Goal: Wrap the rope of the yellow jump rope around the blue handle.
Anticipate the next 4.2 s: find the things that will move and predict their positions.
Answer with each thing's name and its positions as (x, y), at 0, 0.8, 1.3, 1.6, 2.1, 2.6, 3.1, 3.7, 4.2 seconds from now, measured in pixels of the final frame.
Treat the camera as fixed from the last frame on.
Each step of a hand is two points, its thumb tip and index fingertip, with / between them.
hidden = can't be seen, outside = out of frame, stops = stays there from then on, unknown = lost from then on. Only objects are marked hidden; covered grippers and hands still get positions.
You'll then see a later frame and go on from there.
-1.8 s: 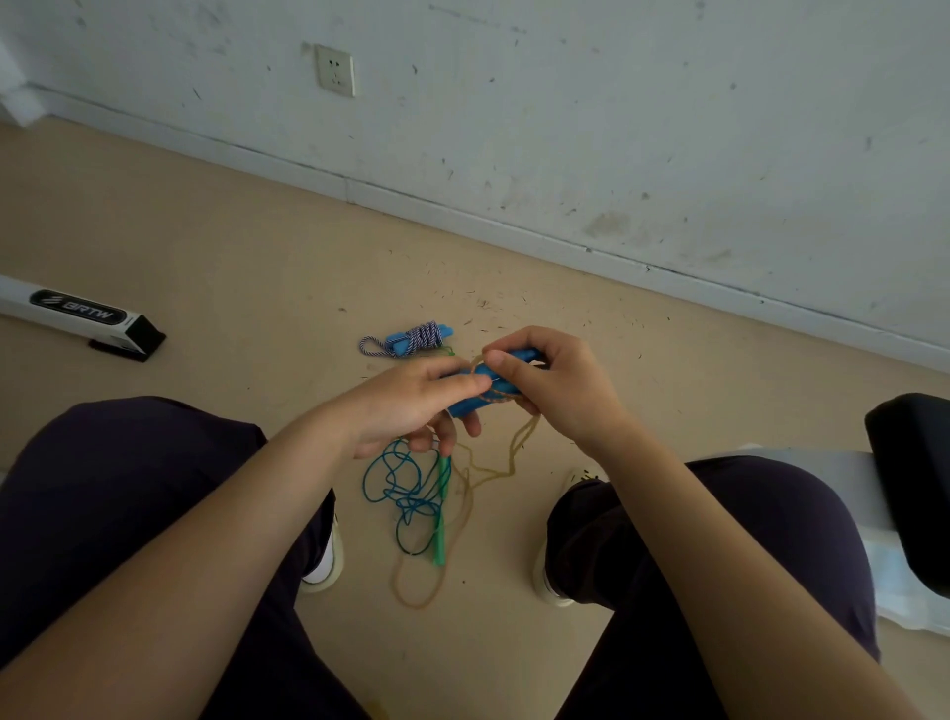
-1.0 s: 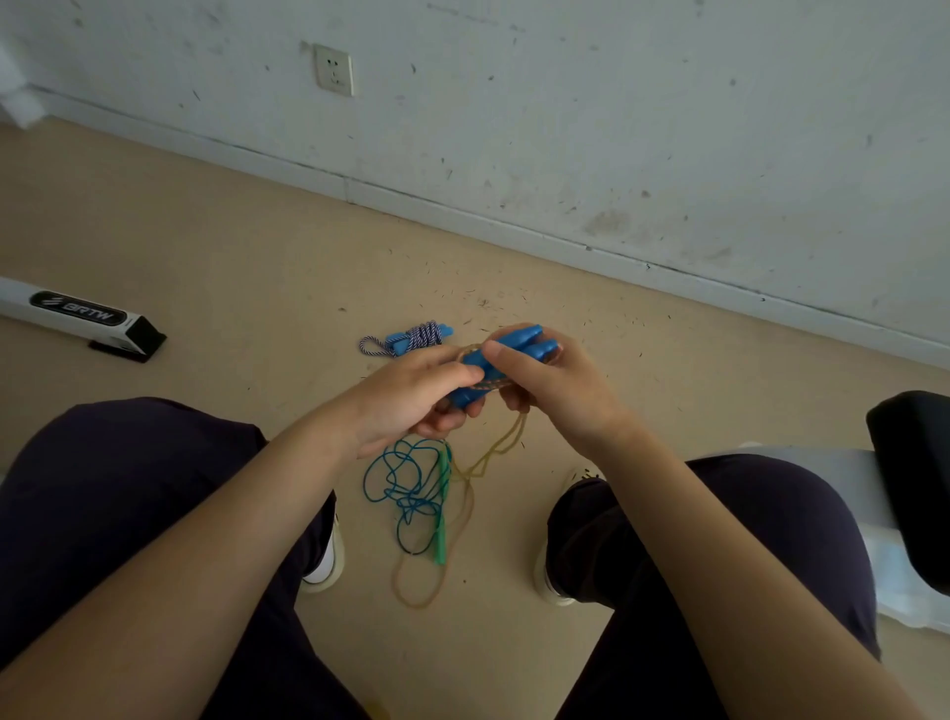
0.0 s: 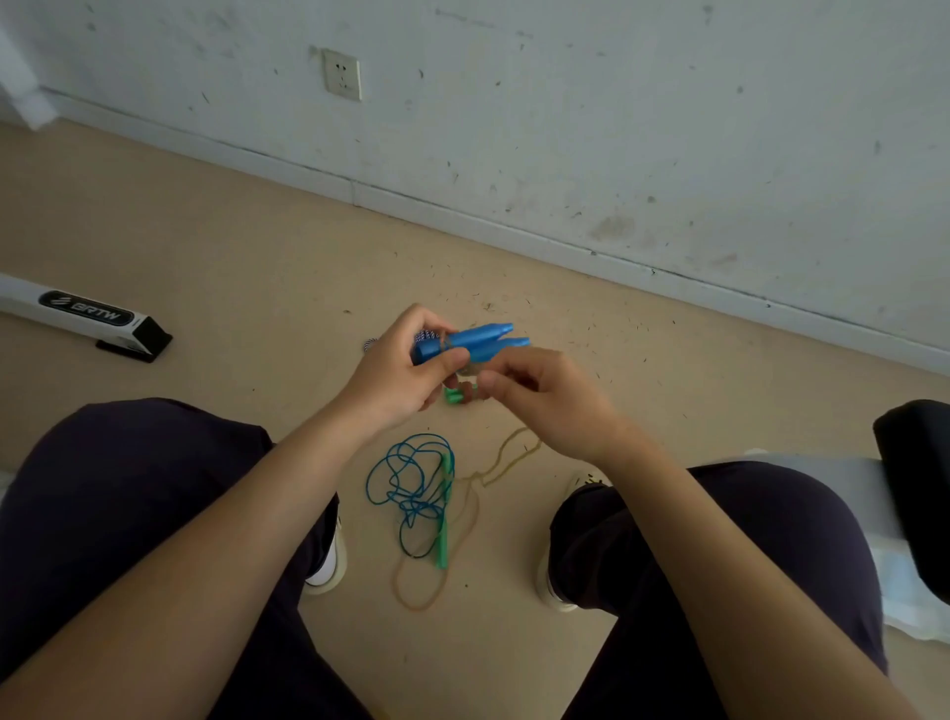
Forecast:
yellow jump rope with blue handles: (463, 347) (494, 401) (495, 410) (476, 333) (453, 328) (495, 403) (491, 379) (475, 339) (450, 325)
left hand: (461, 349)/(451, 338) (509, 408)/(504, 395) (510, 420)/(499, 420) (485, 343)/(481, 356) (459, 338)/(451, 348) (505, 417)/(484, 421) (499, 382)/(490, 398) (482, 349)/(482, 369) (455, 334)/(447, 349)
right hand: (481, 375)/(485, 392) (484, 368)/(507, 381) (480, 369)/(499, 388) (484, 366)/(483, 355) (477, 372)/(482, 389) (491, 365)/(497, 376) (492, 348)/(493, 366) (489, 363)/(483, 353) (489, 363)/(503, 385)

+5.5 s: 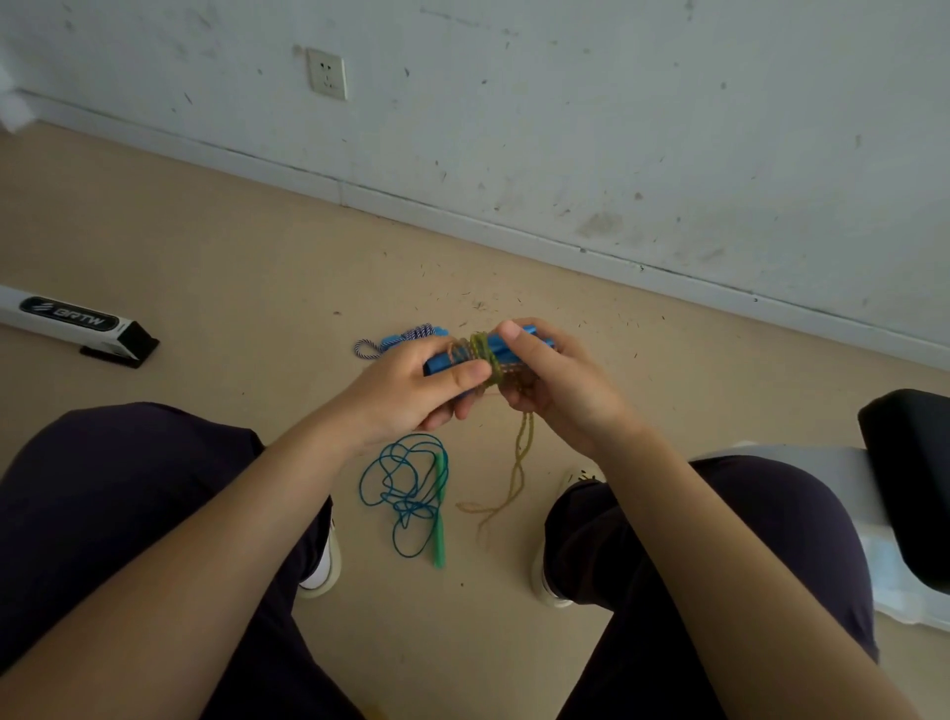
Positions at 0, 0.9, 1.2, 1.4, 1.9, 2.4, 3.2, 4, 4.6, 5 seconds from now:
yellow jump rope with blue handles: (482, 355) (476, 395) (484, 409) (485, 405) (476, 360) (440, 340) (489, 409) (464, 326) (459, 318) (460, 333)
left hand: (488, 363)/(476, 377) (488, 405)/(463, 413) (493, 429)/(480, 418) (483, 420)/(478, 413) (479, 372)/(477, 376) (443, 338)/(433, 363) (485, 427)/(476, 419) (458, 330)/(454, 349) (453, 319)/(455, 340) (458, 339)/(458, 356)
right hand: (494, 326)/(486, 343) (504, 336)/(503, 353) (480, 354)/(482, 376) (476, 356)/(483, 353) (488, 335)/(477, 352) (474, 370)/(485, 391) (483, 366)/(505, 369) (495, 349)/(484, 363) (493, 341)/(481, 324) (484, 344)/(474, 360)

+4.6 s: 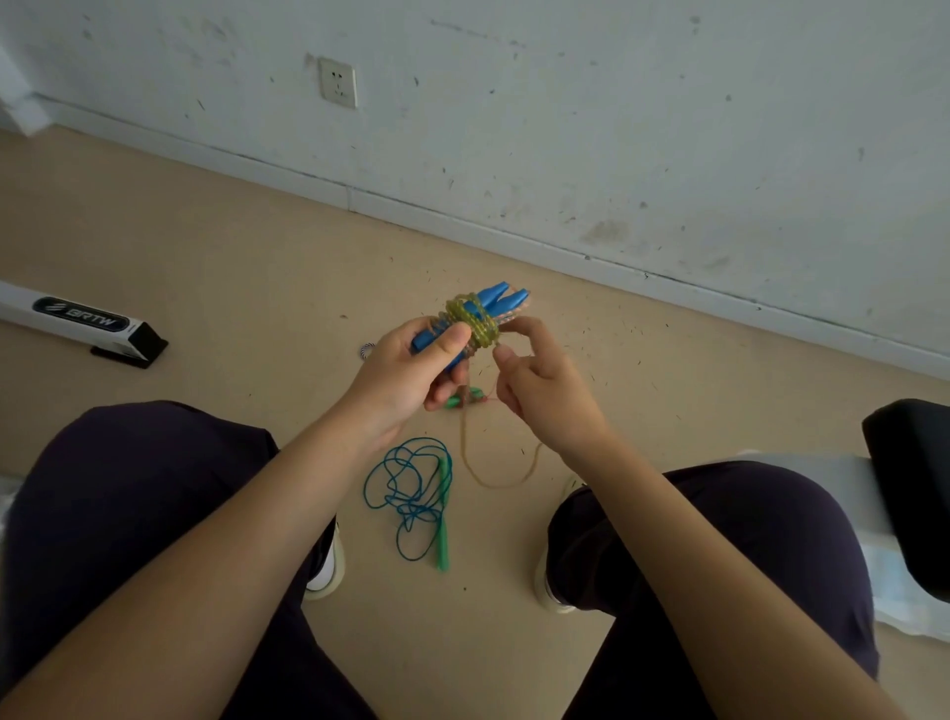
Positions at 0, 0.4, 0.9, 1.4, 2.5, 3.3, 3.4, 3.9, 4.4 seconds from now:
yellow jump rope with blue handles: (469, 322) (470, 337) (489, 361) (479, 344) (461, 342) (487, 414) (489, 416) (481, 405) (484, 408)
left hand: (463, 324)/(465, 344) (468, 343)/(468, 359) (492, 371)/(485, 382) (480, 353)/(473, 367) (453, 339)/(451, 358) (480, 424)/(468, 424) (480, 424)/(477, 428) (517, 426)/(506, 407) (513, 421)/(507, 406)
right hand: (502, 345)/(491, 329) (494, 349)/(484, 364) (496, 347)/(491, 312) (497, 342)/(491, 393) (477, 369)/(487, 387) stops

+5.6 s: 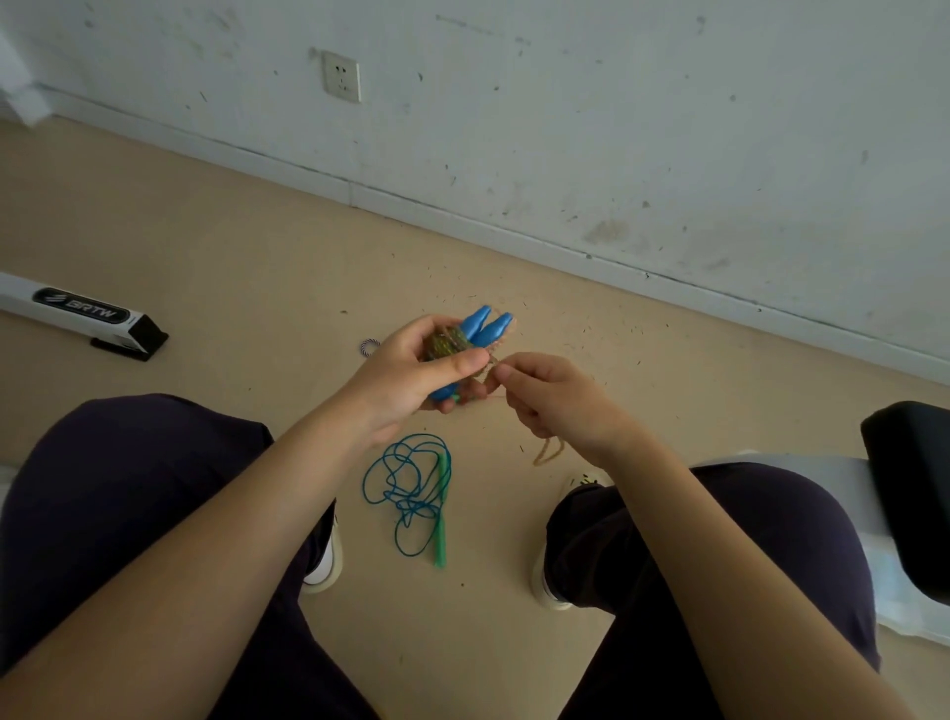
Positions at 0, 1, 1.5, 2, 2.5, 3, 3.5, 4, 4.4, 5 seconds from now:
yellow jump rope with blue handles: (454, 347) (447, 359) (400, 317) (408, 319) (417, 325) (405, 318) (432, 336) (453, 353) (450, 362) (455, 362)
left hand: (482, 356)/(477, 333) (477, 377)/(465, 350) (432, 320)/(414, 303) (441, 327)/(423, 309) (452, 329)/(435, 310) (435, 319)/(415, 302) (469, 346)/(449, 324) (485, 365)/(470, 339) stops
right hand: (500, 366)/(486, 392) (519, 348)/(512, 346) (529, 351)/(528, 344) (535, 339)/(550, 319) (507, 361)/(497, 370) (512, 367)/(503, 363) (507, 360)/(502, 359) (511, 349)/(510, 360) (506, 348)/(523, 344) (517, 337)/(551, 351)

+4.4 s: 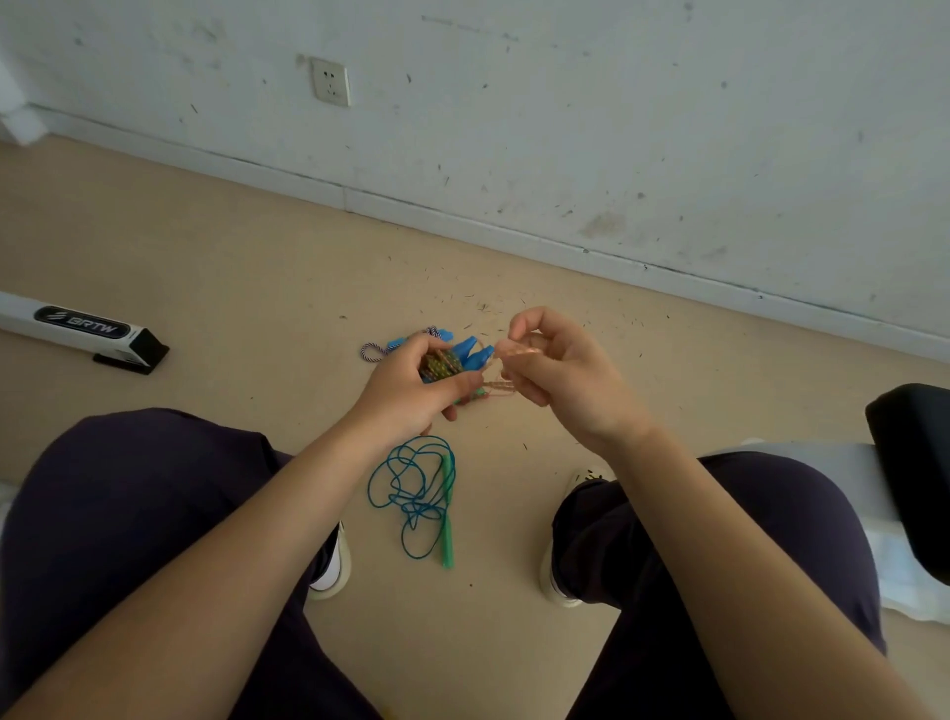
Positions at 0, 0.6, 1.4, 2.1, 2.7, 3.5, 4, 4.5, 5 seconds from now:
yellow jump rope with blue handles: (444, 364) (450, 363) (436, 346) (449, 356) (459, 362) stops
left hand: (480, 371)/(457, 347) (483, 371)/(463, 345) (473, 338)/(451, 342) (490, 367)/(468, 344) (494, 377)/(479, 346) (492, 381)/(479, 353) (495, 386)/(483, 356) (487, 372)/(469, 348) (490, 383)/(477, 354)
right hand: (499, 347)/(516, 343) (510, 336)/(544, 349) (493, 338)/(475, 371) (498, 357)/(502, 336) (505, 347)/(516, 356) (492, 360)/(511, 363) (506, 351)/(519, 365) (494, 361)/(492, 352) (502, 346)/(505, 356)

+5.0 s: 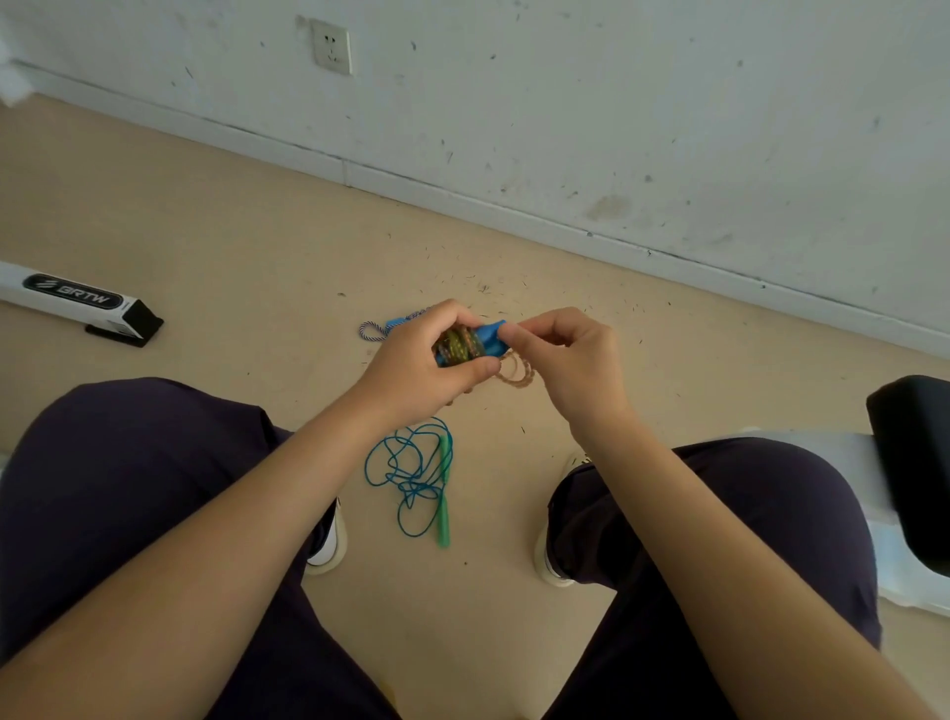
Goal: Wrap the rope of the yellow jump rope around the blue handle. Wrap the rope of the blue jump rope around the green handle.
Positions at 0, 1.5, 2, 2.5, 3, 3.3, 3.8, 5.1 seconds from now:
yellow jump rope with blue handles: (460, 344) (479, 420) (466, 423) (453, 408) (430, 333) (418, 331) (414, 339) hidden
blue jump rope with green handles: (414, 478) (414, 478) (414, 478) (414, 478) (414, 478) (414, 478) (422, 476) (480, 401)
left hand: (495, 362)/(484, 332) (501, 427)/(522, 407) (523, 410)/(503, 423) (504, 396)/(489, 400) (466, 322)/(427, 339) (445, 324)/(415, 317) (423, 440)/(401, 440) (466, 326)/(465, 355)
right hand: (509, 325)/(511, 335) (545, 303)/(541, 319) (552, 304)/(557, 331) (528, 310)/(562, 329) (510, 306)/(510, 317) (464, 307)/(482, 307) (431, 431)/(442, 442) (583, 235)/(580, 250)

